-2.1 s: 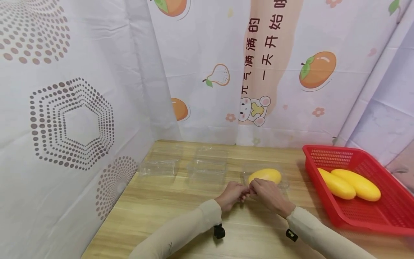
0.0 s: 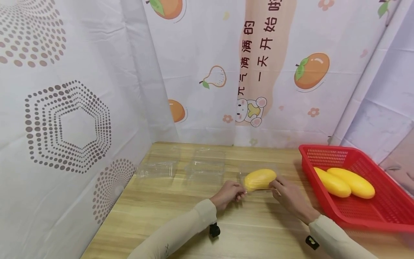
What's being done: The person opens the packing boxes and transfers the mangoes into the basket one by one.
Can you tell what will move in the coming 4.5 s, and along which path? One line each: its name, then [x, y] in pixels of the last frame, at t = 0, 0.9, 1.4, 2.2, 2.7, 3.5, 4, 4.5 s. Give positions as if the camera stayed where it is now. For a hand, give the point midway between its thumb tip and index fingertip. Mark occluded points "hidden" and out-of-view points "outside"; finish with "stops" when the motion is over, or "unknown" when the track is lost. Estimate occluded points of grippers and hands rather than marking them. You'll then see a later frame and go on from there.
right hand: [272, 193] [277, 189] [280, 181] [284, 161] [285, 153] [281, 154] [277, 161] [277, 166]

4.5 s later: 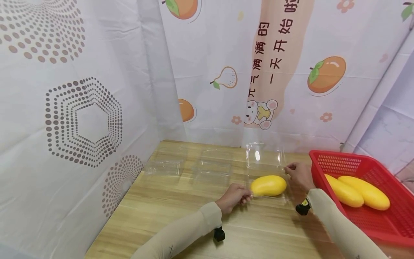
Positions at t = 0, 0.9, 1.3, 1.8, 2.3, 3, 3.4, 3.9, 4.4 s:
right hand: [286, 170] [286, 173] [286, 174] [282, 170] [273, 179] [274, 186] stops

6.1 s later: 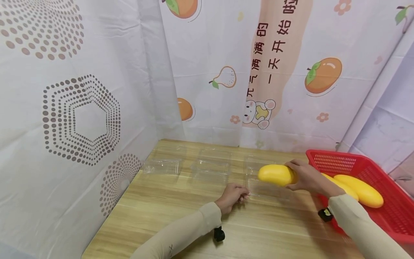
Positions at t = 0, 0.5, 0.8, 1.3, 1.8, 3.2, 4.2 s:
yellow mango: [278, 175] [283, 174] [288, 173] [297, 173] [307, 173] [333, 182] [353, 190]
right hand: [286, 179] [292, 179] [296, 178] [306, 178] [315, 179] [342, 189] [365, 197]

